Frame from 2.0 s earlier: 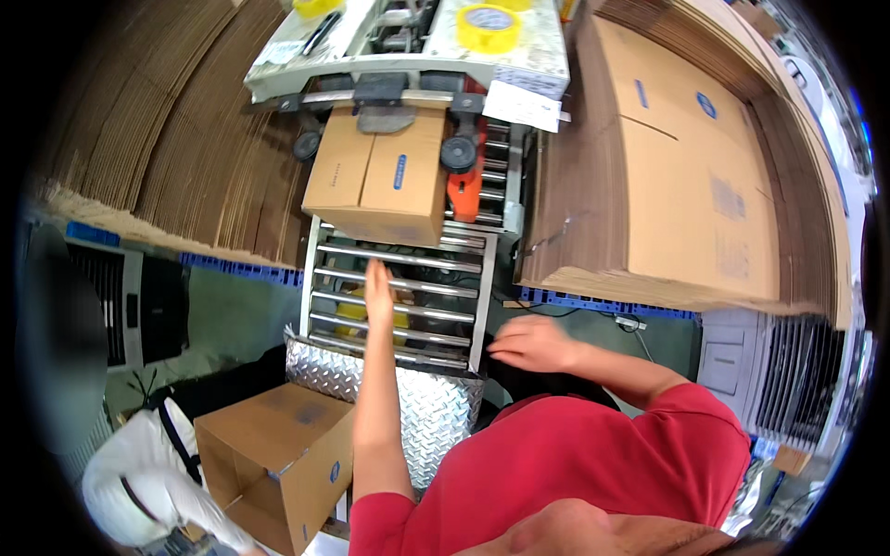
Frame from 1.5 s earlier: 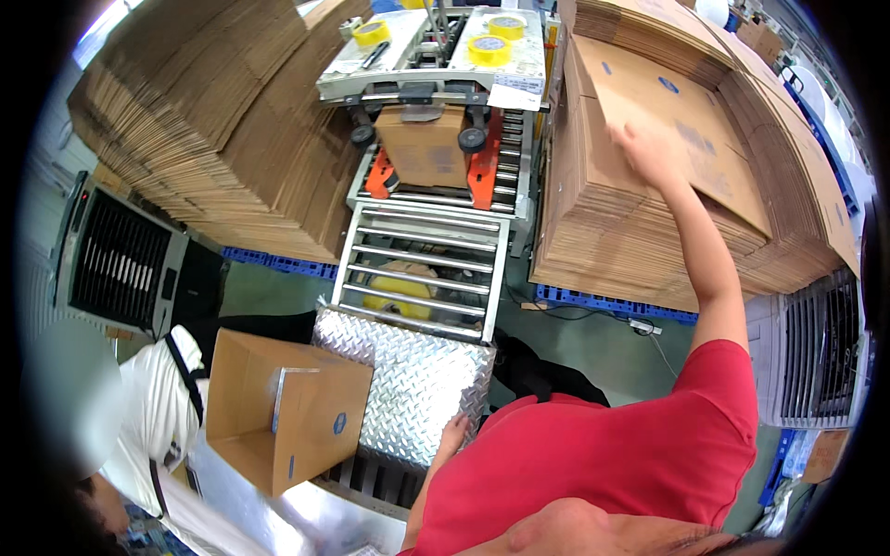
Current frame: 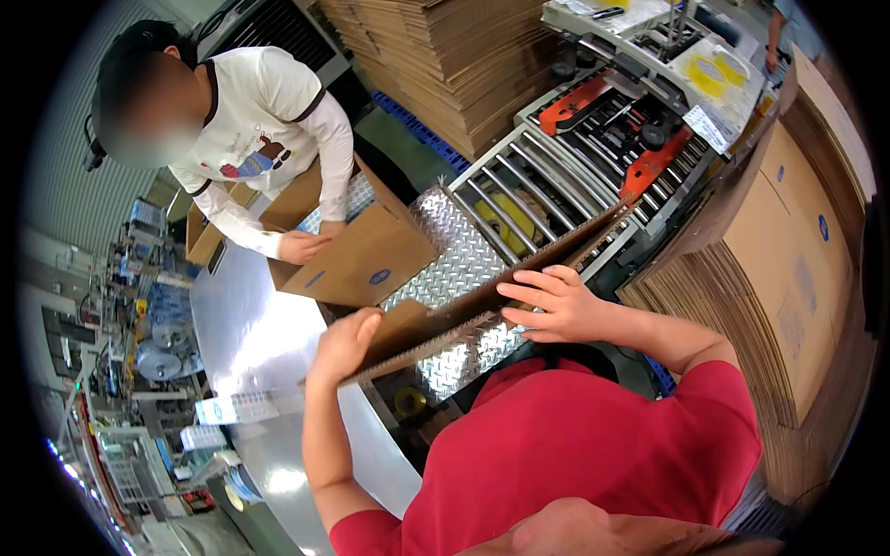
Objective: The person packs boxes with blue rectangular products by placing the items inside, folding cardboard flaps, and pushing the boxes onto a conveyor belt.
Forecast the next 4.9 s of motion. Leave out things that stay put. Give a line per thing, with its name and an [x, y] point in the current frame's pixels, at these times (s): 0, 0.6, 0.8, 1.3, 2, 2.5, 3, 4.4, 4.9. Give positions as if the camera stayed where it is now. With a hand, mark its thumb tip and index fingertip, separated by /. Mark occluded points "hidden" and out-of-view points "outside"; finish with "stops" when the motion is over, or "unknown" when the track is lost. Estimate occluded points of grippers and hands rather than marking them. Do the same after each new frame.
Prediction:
brown cardboard box: [473, 306] [382, 323] [377, 332] [442, 318] [421, 306] [475, 280] [433, 290] [413, 305] [413, 305]
blue and white tissue pack: hidden hidden hidden [197, 420] [197, 420] [197, 420] [192, 436] [258, 414] [252, 417]
blue and white tissue pack: hidden hidden hidden hidden hidden [168, 468] [168, 468] [231, 407] [284, 396]
left hand: [377, 319]/[374, 315] [383, 409]/[379, 391] [347, 446]/[339, 397] [348, 344]/[365, 329] [530, 307]/[509, 281] [435, 355]/[435, 352] [232, 383]/[220, 385] [253, 395]/[251, 392] [300, 392]/[275, 370]
right hand: [528, 332]/[513, 313] [407, 402]/[358, 398] [408, 381]/[375, 380] [479, 288]/[462, 256] [504, 261]/[498, 217] [521, 236]/[514, 226] [479, 258]/[478, 237] [337, 389]/[303, 393] [323, 397]/[288, 399]

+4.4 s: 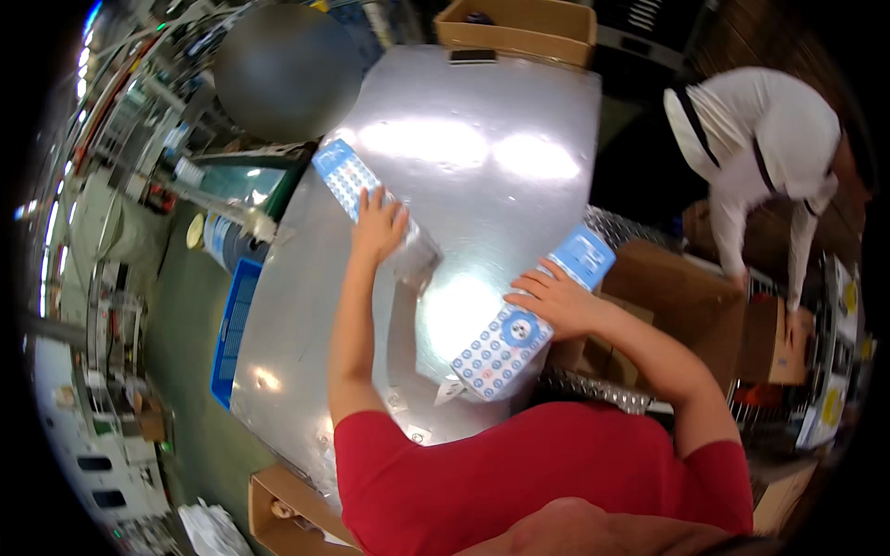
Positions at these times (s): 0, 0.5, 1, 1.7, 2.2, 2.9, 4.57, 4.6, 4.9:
blue and white tissue pack: [528, 317] [603, 361] [746, 379] [637, 328] [616, 341] stops
blue and white tissue pack: [369, 202] [476, 274] [699, 290] [625, 370] [610, 372] stops
small clear plastic packet: hidden hidden hidden hidden hidden [406, 470] [372, 393] stops
left hand: [407, 217]/[401, 208] [483, 282]/[483, 234] [624, 323]/[645, 259] [620, 376]/[625, 360] [368, 408]/[343, 398] [413, 484]/[400, 464] [364, 396]/[355, 393] [362, 397]/[355, 394] [370, 391]/[355, 386]
right hand: [541, 330]/[510, 299] [559, 344]/[537, 316] [746, 394]/[739, 369] [634, 346]/[614, 312] [612, 326]/[606, 307] [619, 329]/[609, 316] [630, 343]/[619, 331] [632, 343]/[620, 330] [617, 323]/[607, 309]

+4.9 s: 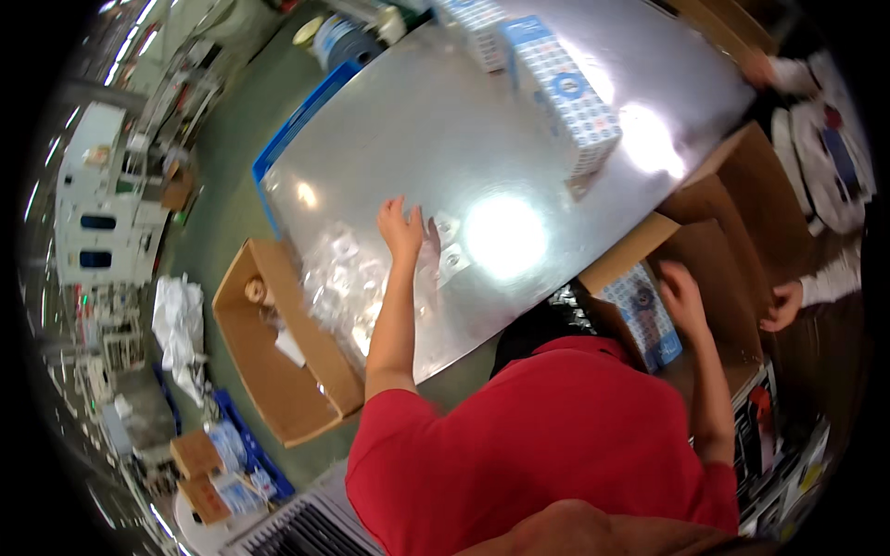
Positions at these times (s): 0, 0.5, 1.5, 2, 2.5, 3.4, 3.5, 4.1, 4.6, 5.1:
blue and white tissue pack: [562, 95] [589, 155] [770, 419] [761, 409] [648, 350] stops
blue and white tissue pack: [473, 28] [491, 30] [658, 172] [662, 251] [659, 295] [675, 295] stops
blue and white tissue pack: hidden [583, 37] [583, 37] [583, 37] [583, 37] [583, 37] [583, 37] [583, 37] [583, 37] [622, 83]
blue and white tissue pack: hidden hidden outside outside outside outside outside outside [481, 32] [565, 125]
small clear plastic packet: [414, 211] hidden hidden hidden hidden [514, 189] [594, 213] hidden hidden hidden
left hand: [412, 208]/[401, 197] [523, 32]/[506, 11] [613, 174]/[653, 129] [640, 362]/[655, 349] [593, 292]/[609, 272] [511, 178]/[511, 174] [600, 205]/[601, 200] [641, 314]/[644, 306] [454, 19]/[430, 19] [535, 171]/[532, 212]
right hand: [664, 286]/[663, 267] [574, 238]/[598, 190] [739, 469]/[757, 431] [708, 441]/[732, 424] [653, 313]/[654, 284] [680, 365]/[690, 343] [681, 373]/[692, 352] [666, 403]/[677, 390] [667, 329]/[677, 306] [634, 174]/[634, 153]

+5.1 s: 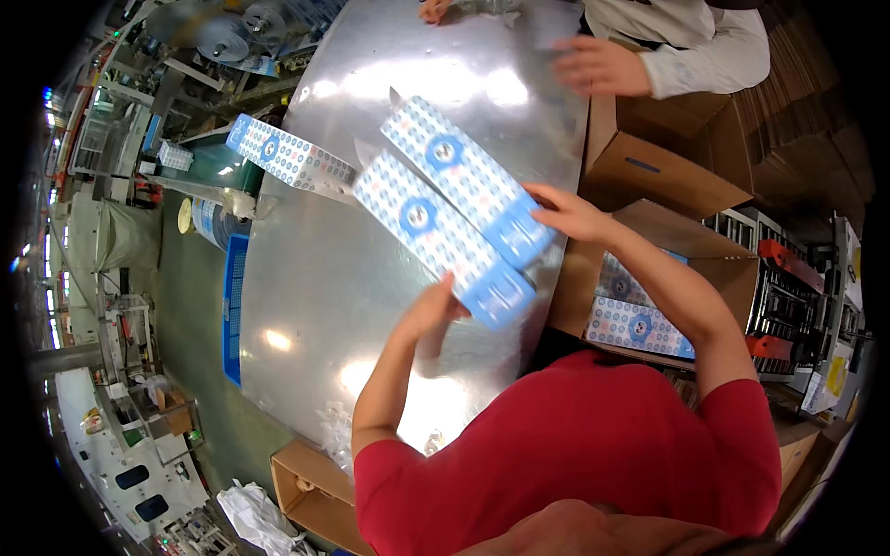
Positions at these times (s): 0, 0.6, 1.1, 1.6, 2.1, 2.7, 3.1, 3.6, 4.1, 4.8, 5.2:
brown cardboard box: [661, 285] [661, 285] [661, 285] [661, 285] [661, 285] [677, 304] [707, 325] [720, 318] [721, 314] [823, 314] [821, 327]
blue and white tissue pack: [466, 181] [530, 243] [820, 363] [811, 380] [748, 297] [790, 347] [790, 347] [790, 347] hidden hidden hidden
blue and white tissue pack: [442, 239] [514, 330] [578, 337] [751, 344] [751, 347] [773, 369] [773, 369] [773, 369] hidden hidden hidden
left hand: [448, 275]/[470, 303] [477, 364]/[520, 331] [475, 320]/[508, 287] [663, 307]/[687, 284] [637, 310]/[659, 287] [606, 257]/[601, 231] [611, 269]/[629, 274] [686, 300]/[685, 291] [645, 289]/[651, 264] [769, 276]/[761, 255] [781, 296]/[775, 273]
right hand: [534, 215]/[522, 186] [498, 263]/[492, 208] [796, 367]/[799, 318] [775, 377]/[774, 346] [660, 293]/[669, 258] [735, 309]/[755, 293] [686, 342]/[708, 303] [706, 337]/[743, 303] [716, 309]/[728, 312] [784, 296]/[792, 287] [735, 411]/[745, 402]

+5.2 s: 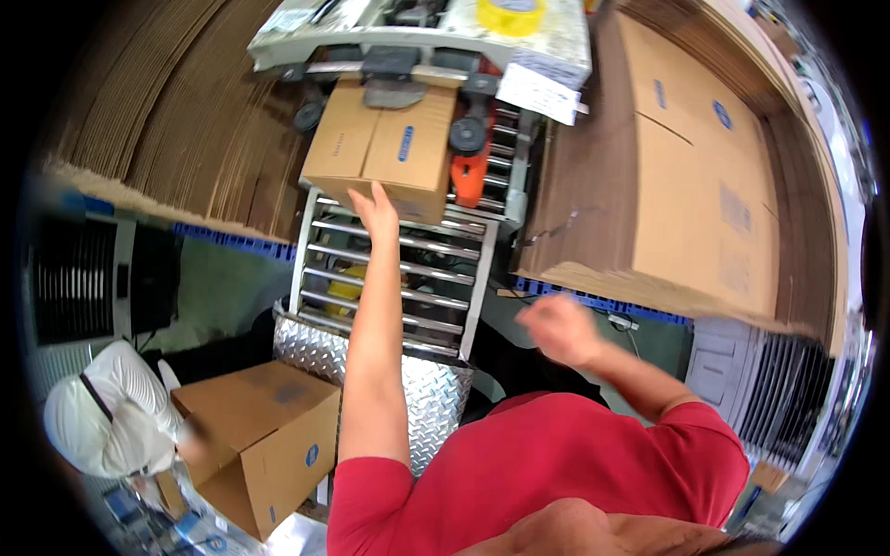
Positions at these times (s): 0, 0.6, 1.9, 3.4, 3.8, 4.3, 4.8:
brown cardboard box: [382, 146] [413, 182] hidden hidden hidden hidden hidden
brown cardboard box: [699, 167] [733, 187] [403, 502] [383, 446] [389, 477] [371, 469] [358, 481]
left hand: [376, 181]/[350, 185] [422, 448]/[424, 444] [379, 552]/[348, 534] [365, 492]/[369, 469] [401, 547]/[362, 530] [372, 507]/[337, 511] [360, 511]/[363, 507]
right hand: [535, 330]/[523, 317] [687, 223]/[682, 210] [419, 497]/[380, 506] [387, 406]/[361, 381] [435, 309]/[423, 310] [398, 370]/[356, 348] [372, 412]/[357, 397]

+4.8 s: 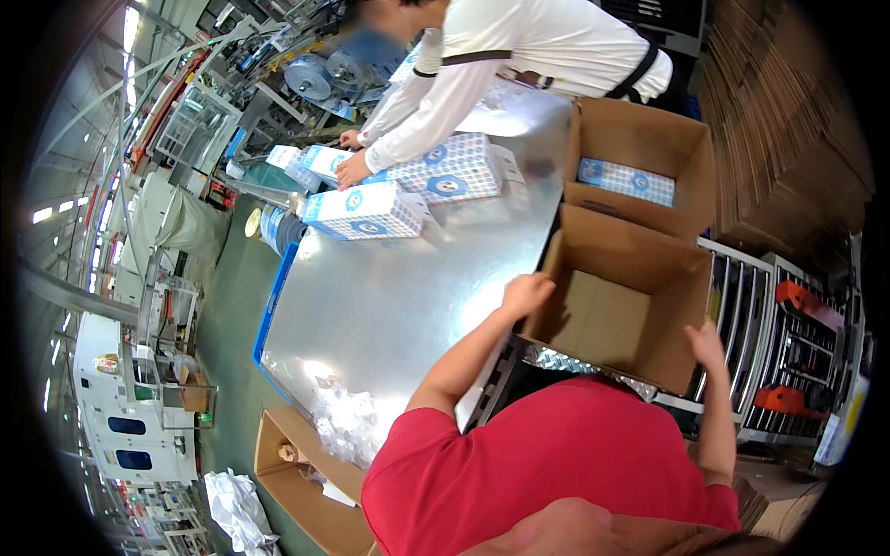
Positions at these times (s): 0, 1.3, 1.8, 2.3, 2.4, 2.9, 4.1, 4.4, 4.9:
brown cardboard box: [619, 299] [614, 268] stops
blue and white tissue pack: [364, 213] [484, 290] [509, 289] [540, 304] [599, 258] [750, 324] hidden hidden hidden
blue and white tissue pack: [295, 165] [368, 166] [428, 209] [459, 234] [440, 232] [615, 320] [587, 333] stops
blue and white tissue pack: hidden [360, 188] [360, 188] [360, 188] [360, 188] [360, 188] [435, 207] [488, 287] [484, 279]
blue and white tissue pack: hidden hidden hidden hidden hidden hidden [341, 169] [357, 178] [443, 244]
left hand: [553, 283]/[544, 284] [377, 153]/[361, 135] [418, 249]/[443, 244] [465, 248]/[470, 196] [451, 252]/[459, 202] [595, 333]/[641, 297] [438, 260]/[427, 215] [396, 165]/[378, 151] [425, 269]/[429, 257]
right hand: [692, 329]/[696, 314] [485, 333]/[437, 301] [509, 281]/[476, 267] [562, 312]/[539, 278] [663, 318]/[693, 240] [764, 365]/[751, 336] [525, 260]/[504, 227] [501, 299]/[469, 266] [497, 293]/[466, 257]

